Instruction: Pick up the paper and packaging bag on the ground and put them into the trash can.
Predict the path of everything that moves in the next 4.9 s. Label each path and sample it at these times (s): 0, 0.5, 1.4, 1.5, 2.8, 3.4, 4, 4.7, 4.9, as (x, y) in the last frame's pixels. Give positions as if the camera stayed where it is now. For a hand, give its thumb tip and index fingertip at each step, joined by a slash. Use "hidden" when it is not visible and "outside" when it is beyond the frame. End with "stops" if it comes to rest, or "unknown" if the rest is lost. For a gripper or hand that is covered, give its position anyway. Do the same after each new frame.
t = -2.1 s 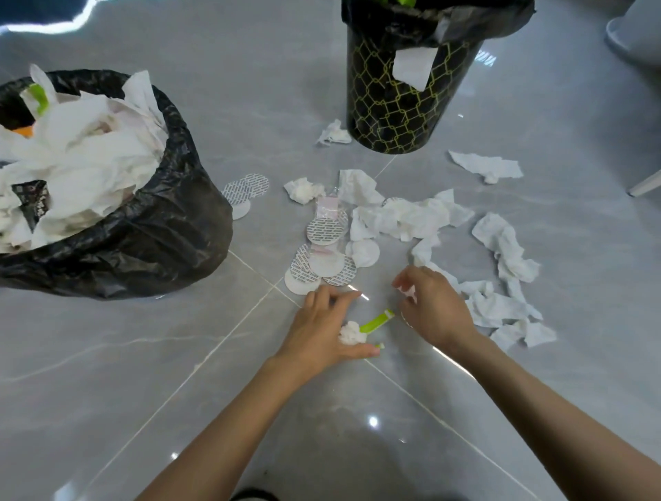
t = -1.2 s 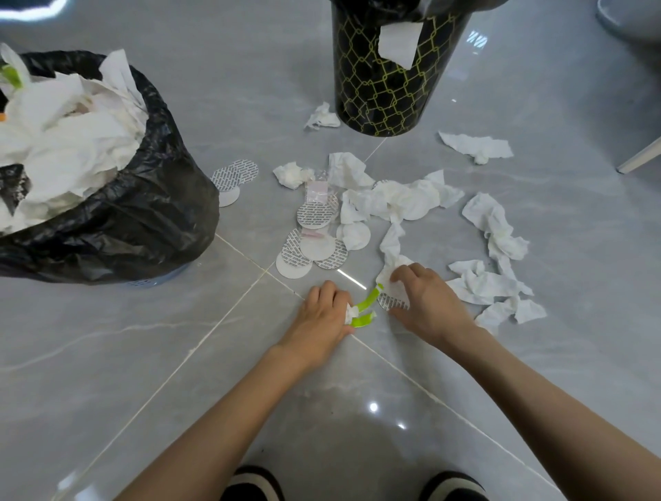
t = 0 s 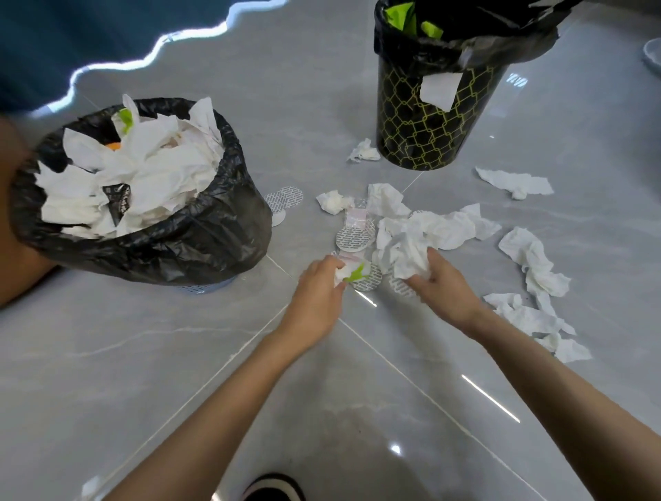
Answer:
tissue wad with green wrapper strips: (349, 273) (149, 136) (91, 193) (100, 194) (98, 182) (98, 182) (98, 182) (98, 182) hidden
white tissue with printed disc: (404, 255) (203, 123) (168, 154) (168, 154) (168, 154) (168, 154) (168, 154) (168, 154) hidden
bunch of round paper seals: (351, 262) (351, 262) (351, 262) (351, 262) (351, 279) (355, 297) (356, 296) (250, 147) (170, 132)
printed round paper seal: (369, 278) (369, 278) (369, 278) (369, 278) (373, 285) (373, 303) (383, 315) stops
left hand: (341, 279)/(341, 265) (146, 143)/(137, 120) (155, 166)/(152, 141) (160, 175)/(159, 155) (346, 296)/(339, 253) (358, 321)/(341, 264) (351, 311)/(342, 272) (232, 164)/(210, 137) (136, 146)/(104, 124)
right hand: (407, 270)/(408, 260) (215, 141)/(211, 134) (225, 170)/(221, 138) (240, 175)/(233, 145) (381, 296)/(368, 269) (363, 293)/(365, 267) (374, 282)/(374, 278) (286, 147)/(281, 144) (199, 120)/(201, 118)

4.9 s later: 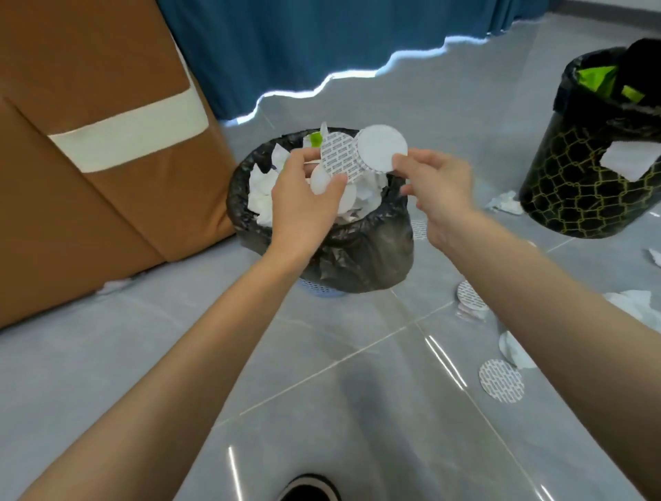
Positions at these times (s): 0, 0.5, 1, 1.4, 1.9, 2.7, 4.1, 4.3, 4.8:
bunch of round paper seals: (351, 158) (326, 165) (307, 164) (307, 164) (307, 164) (307, 164) hidden hidden hidden
clear plastic wrapper with red label: (472, 296) (472, 296) (472, 296) (472, 296) (497, 291) (462, 194) (322, 225) (323, 225) (324, 192)
crumpled white tissue: (515, 349) (515, 349) (515, 349) (515, 349) (537, 323) (524, 199) (339, 220) (342, 228) (345, 176)
left hand: (344, 168)/(326, 148) (321, 167)/(305, 124) (481, 240)/(490, 207) (484, 323)/(482, 279) (475, 311)/(492, 291) (461, 193)/(455, 192) (298, 230)/(309, 205) (299, 229)/(313, 203) (314, 192)/(313, 170)
right hand: (393, 155)/(394, 154) (396, 163)/(395, 152) (525, 283)/(516, 271) (525, 352)/(526, 322) (508, 354)/(525, 331) (512, 207)/(504, 202) (344, 215)/(347, 217) (351, 220)/(346, 222) (354, 174)/(348, 170)

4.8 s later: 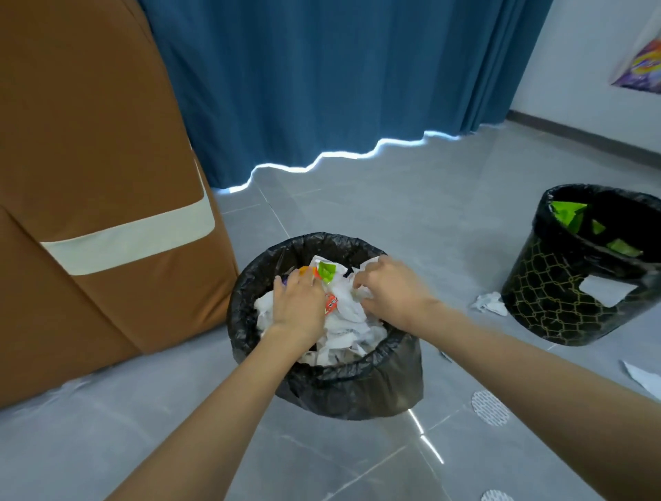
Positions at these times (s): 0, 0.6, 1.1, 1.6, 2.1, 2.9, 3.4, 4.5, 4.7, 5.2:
pair of round paper seals: (394, 332) (394, 332) (394, 332) (408, 332) (452, 361) (466, 370) (420, 249) (308, 278) stops
folded white tissue: (511, 367) (511, 367) (511, 367) (471, 338) (477, 377) (512, 380) (466, 274) (369, 279) stops
small crumpled tissue wad: (460, 350) (460, 350) (460, 350) (460, 350) (464, 382) (479, 411) (479, 411) (479, 411) (479, 411) (490, 419)
printed round paper seal: (491, 407) (491, 407) (491, 407) (491, 407) (491, 407) (491, 407) (491, 407) (491, 407) (491, 407) (549, 462)
printed round paper seal: (408, 324) (408, 324) (408, 324) (420, 330) (458, 358) (455, 382) (452, 400) stops
left hand: (319, 300)/(318, 275) (464, 266)/(464, 251) (474, 333)/(462, 300) (423, 339)/(420, 320) (453, 376)/(454, 355) (478, 373)/(476, 346) (424, 238)/(419, 206) (481, 266)/(483, 239) (509, 345)/(511, 317) (491, 429)/(498, 400)
right hand: (361, 289)/(354, 281) (531, 319)/(514, 309) (527, 379)/(523, 355) (456, 354)/(462, 337) (483, 382)/(480, 381) (526, 378)/(534, 364) (476, 277)/(481, 267) (510, 342)/(497, 322) (549, 403)/(538, 382) (551, 474)/(546, 440)

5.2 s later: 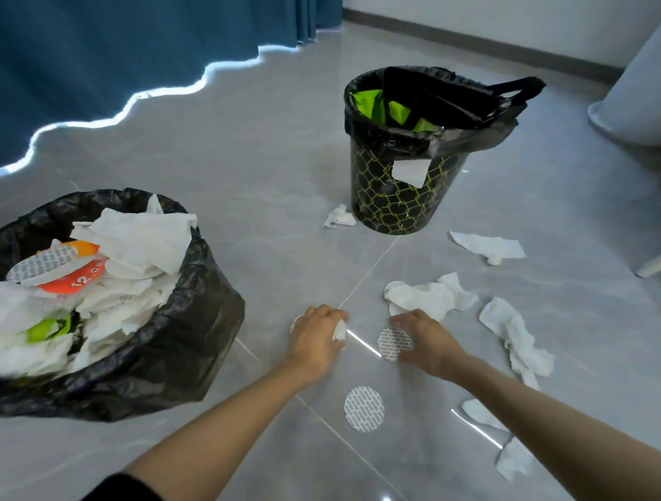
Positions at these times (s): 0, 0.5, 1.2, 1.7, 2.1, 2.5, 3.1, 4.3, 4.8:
small crumpled tissue wad: (339, 330) (303, 306) (309, 332) (310, 262) (123, 192) (10, 251) (20, 268) stops
printed round paper seal: (364, 408) (364, 408) (363, 416) (352, 298) (225, 214) (74, 288) hidden hidden hidden
printed round paper seal: (395, 343) (392, 354) (378, 415) (368, 305) (248, 220) (100, 279) hidden hidden hidden
printed round paper seal: (297, 325) (312, 330) (317, 332) (331, 255) (156, 174) (49, 238) (65, 241) stops
small crumpled tissue scrap: (340, 217) (340, 217) (340, 217) (340, 217) (340, 217) (340, 217) hidden (350, 218) (354, 256)
large white tissue with printed seal: (429, 296) (429, 296) (429, 296) (429, 296) (429, 296) (429, 296) (429, 296) (420, 278) (421, 282)
left hand: (345, 337)/(348, 308) (303, 310)/(312, 289) (320, 343)/(306, 316) (330, 259)/(312, 239) (149, 176)/(113, 153) (28, 240)/outside (134, 175)/(132, 140) (355, 219)/(349, 196) (344, 252)/(351, 237)
right hand: (393, 354)/(390, 326) (387, 351)/(389, 335) (371, 418)/(364, 392) (369, 291)/(365, 279) (244, 206)/(242, 191) (82, 265)/(65, 249) (241, 226)/(230, 217) (389, 288)/(393, 269) (388, 294)/(398, 283)

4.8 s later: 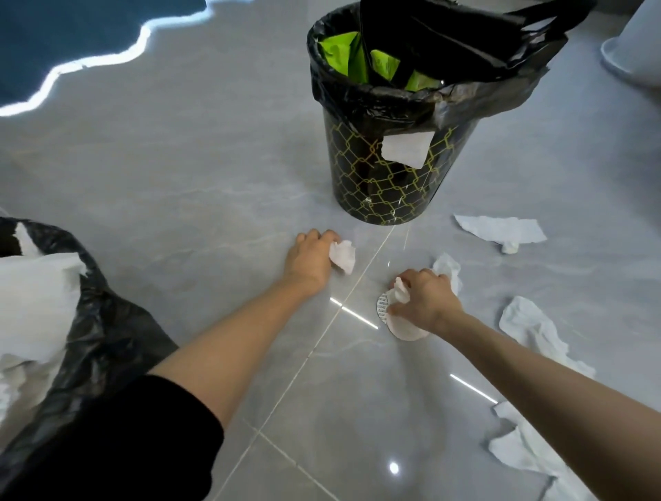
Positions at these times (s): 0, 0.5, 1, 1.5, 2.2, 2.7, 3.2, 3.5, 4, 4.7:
small crumpled tissue scrap: (342, 255) (335, 303) (240, 211) outside outside hidden hidden hidden hidden hidden
large white tissue with printed seal: (426, 286) (396, 301) (384, 238) outside outside outside (11, 324) (15, 325) (18, 323) (4, 322)
plain white round seal: hidden (394, 325) (348, 249) outside outside outside outside outside hidden hidden
left hand: (328, 254)/(336, 234) (324, 311)/(321, 303) (235, 235)/(230, 227) outside outside outside (30, 363)/(27, 308) (34, 371)/(30, 315) (22, 364)/(32, 311) (147, 245)/(164, 197)
right hand: (387, 304)/(397, 287) (372, 300)/(393, 287) (336, 213)/(345, 223) outside outside (46, 301)/outside outside outside (10, 345)/outside (317, 291)/(301, 278)

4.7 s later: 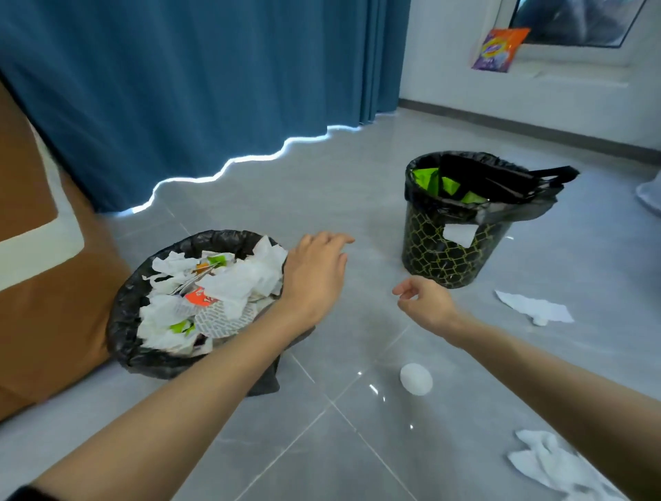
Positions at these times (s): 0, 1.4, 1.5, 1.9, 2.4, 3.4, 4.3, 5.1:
plain white round seal: (416, 379) (420, 392) (419, 364) (332, 260) (187, 275) hidden hidden hidden
crumpled white tissue: (547, 461) (493, 389) (485, 361) (375, 253) (218, 264) (268, 270) hidden hidden
long twisted white tissue: (565, 404) (565, 404) (565, 404) (565, 404) (565, 404) (565, 404) (530, 390) (471, 339)
crumpled white tissue strip: hidden outside outside outside outside outside outside (558, 331)
left hand: (346, 248)/(352, 232) (423, 388)/(422, 371) (423, 359)/(421, 341) (333, 249)/(331, 232) (184, 263)/(193, 243) (493, 351)/(502, 326) (523, 409)/(525, 392) (447, 344)/(472, 329)
right hand: (403, 298)/(395, 291) (488, 392)/(491, 385) (476, 359)/(477, 356) (371, 257)/(367, 252) (236, 252)/(222, 230) (583, 444)/(576, 415) outside/(575, 492) (536, 320)/(543, 300)

